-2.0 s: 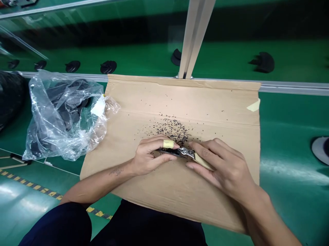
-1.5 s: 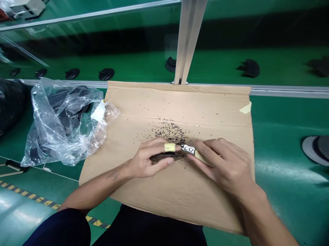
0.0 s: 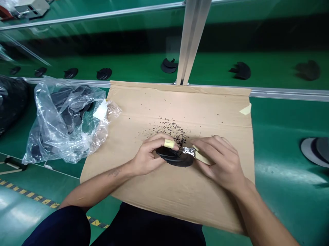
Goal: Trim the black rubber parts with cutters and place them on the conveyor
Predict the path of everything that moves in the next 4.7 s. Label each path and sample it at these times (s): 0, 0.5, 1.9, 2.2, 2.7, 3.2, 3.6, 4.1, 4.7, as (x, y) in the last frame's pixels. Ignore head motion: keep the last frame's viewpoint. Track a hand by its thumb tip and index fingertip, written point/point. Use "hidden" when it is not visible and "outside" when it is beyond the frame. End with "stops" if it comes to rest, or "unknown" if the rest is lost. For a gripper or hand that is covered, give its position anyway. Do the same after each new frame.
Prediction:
yellow-handled cutters: (195, 154) (193, 155) (197, 152) (196, 148) (210, 135) (211, 137) (214, 139) stops
black rubber part: (175, 156) (174, 157) (173, 158) (173, 155) (153, 102) (144, 71) (138, 70) (122, 69) (122, 69)
black rubber part: (169, 66) (169, 66) (169, 66) (169, 66) (169, 66) (169, 66) (168, 49) (187, 154) (188, 151)
left hand: (173, 154)/(177, 150) (174, 155)/(177, 150) (175, 160)/(183, 151) (175, 155)/(182, 144) (142, 94)/(154, 99) (149, 65)/(147, 62) (163, 52)/(159, 51) (179, 145)/(187, 132) (88, 103)/(87, 104)
right hand: (194, 149)/(189, 143) (192, 150)/(188, 145) (205, 144)/(196, 144) (200, 144)/(196, 140) (207, 134)/(210, 130) (207, 135)/(211, 132) (210, 135)/(211, 132) (189, 151)/(186, 144) (190, 147)/(188, 146)

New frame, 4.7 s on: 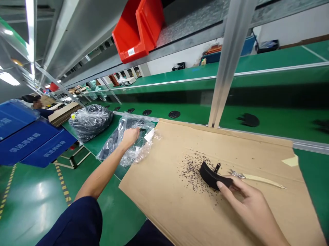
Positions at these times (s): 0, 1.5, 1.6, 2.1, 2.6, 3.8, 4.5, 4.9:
yellow-handled cutters: (244, 177) (244, 177) (244, 177) (244, 177) (244, 177) (244, 177) (244, 177) (231, 175)
black rubber part: (213, 178) (206, 197) (207, 197) (207, 200) (201, 191) (200, 199) (200, 193) (195, 178)
left hand: (142, 131)/(140, 132) (203, 183)/(215, 176) (203, 183)/(215, 176) (203, 185)/(216, 179) (206, 194)/(209, 180) (204, 196)/(211, 186) (206, 198)/(211, 182) (196, 165)/(200, 170)
right hand: (216, 180)/(215, 183) (209, 189)/(208, 199) (209, 189)/(209, 200) (208, 189)/(208, 201) (209, 192)/(204, 189) (210, 197)/(202, 193) (209, 194)/(202, 189) (223, 191)/(228, 169)

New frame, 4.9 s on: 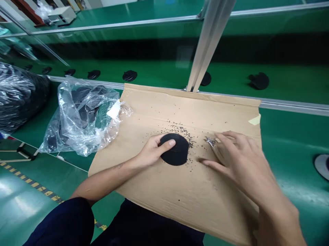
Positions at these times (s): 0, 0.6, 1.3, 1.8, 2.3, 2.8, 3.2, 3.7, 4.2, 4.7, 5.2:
yellow-handled cutters: (214, 143) (203, 150) (202, 159) (201, 161) (200, 161) (204, 158) (202, 153) (190, 173) (209, 154) (204, 160) (200, 162)
black rubber part: (175, 150) (174, 150) (175, 153) (176, 154) (175, 154) (171, 152) (172, 150) (182, 156) (180, 157) (181, 158) (181, 162)
left hand: (176, 139)/(180, 141) (182, 155)/(187, 146) (181, 157)/(185, 149) (181, 158)/(186, 150) (181, 158)/(185, 150) (180, 157)/(185, 148) (180, 154)/(187, 141) (182, 157)/(184, 153) (177, 156)/(182, 149) (178, 158)/(185, 152) (177, 159)/(185, 154)
right hand: (202, 157)/(209, 134) (201, 155)/(197, 141) (198, 159)/(197, 146) (197, 159)/(197, 149) (196, 160)/(195, 148) (199, 155)/(200, 148) (200, 151)/(203, 144) (193, 162)/(188, 159) (205, 152)/(202, 141) (201, 155)/(199, 148) (199, 155)/(196, 149)

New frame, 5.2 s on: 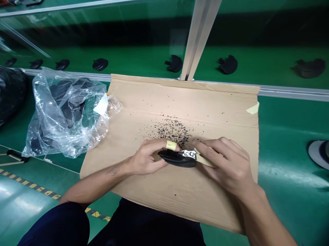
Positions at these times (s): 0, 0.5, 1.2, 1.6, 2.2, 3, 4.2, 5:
yellow-handled cutters: (196, 156) (198, 161) (199, 152) (209, 138) (208, 135) (217, 134) (222, 141) (222, 141)
black rubber part: (176, 159) (179, 164) (175, 155) (179, 156) (171, 152) (141, 65) (119, 59) (119, 59)
black rubber part: (174, 64) (174, 64) (174, 64) (174, 64) (174, 64) (174, 64) (197, 160) (200, 151)
left hand: (172, 156)/(180, 150) (174, 159)/(183, 154) (175, 156)/(188, 146) (172, 155)/(178, 149) (177, 156)/(178, 150) (144, 63)/(142, 61) (173, 135)/(177, 136) unknown
right hand: (195, 150)/(192, 144) (202, 150)/(196, 149) (202, 144)/(199, 141) (206, 138)/(210, 132) (204, 137)/(210, 128) (214, 134)/(215, 128) (193, 146)/(189, 138) (194, 142)/(192, 131)

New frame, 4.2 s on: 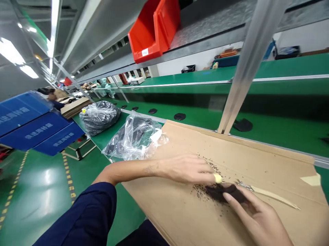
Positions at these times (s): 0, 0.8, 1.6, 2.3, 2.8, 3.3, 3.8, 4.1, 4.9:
black rubber part: (226, 193) (230, 192) (218, 199) (217, 199) (217, 201) (217, 201) (214, 197) (211, 196) (212, 204)
right hand: (225, 191)/(221, 185) (226, 188)/(224, 181) (221, 195)/(216, 188) (222, 198)/(220, 200) (218, 199)/(214, 197) (217, 199)/(214, 199) (221, 198)/(214, 195) (222, 201)/(212, 192) (222, 207)/(212, 191)

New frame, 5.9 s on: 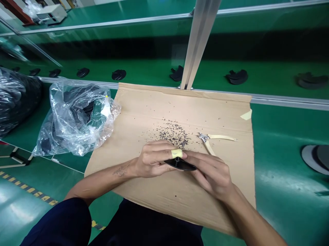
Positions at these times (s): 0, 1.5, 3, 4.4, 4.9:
yellow-handled cutters: (208, 139) (199, 152) (198, 148) (199, 153) (199, 155)
black rubber part: (180, 164) (173, 146) (172, 148) (182, 153) (183, 155)
left hand: (183, 163)/(189, 155) (179, 149)/(182, 141) (178, 150)/(187, 140) (176, 149)/(185, 145) (176, 150)/(186, 145)
right hand: (189, 162)/(180, 156) (194, 154)/(193, 139) (196, 147)/(197, 141) (198, 149)/(196, 143) (200, 149)/(194, 144)

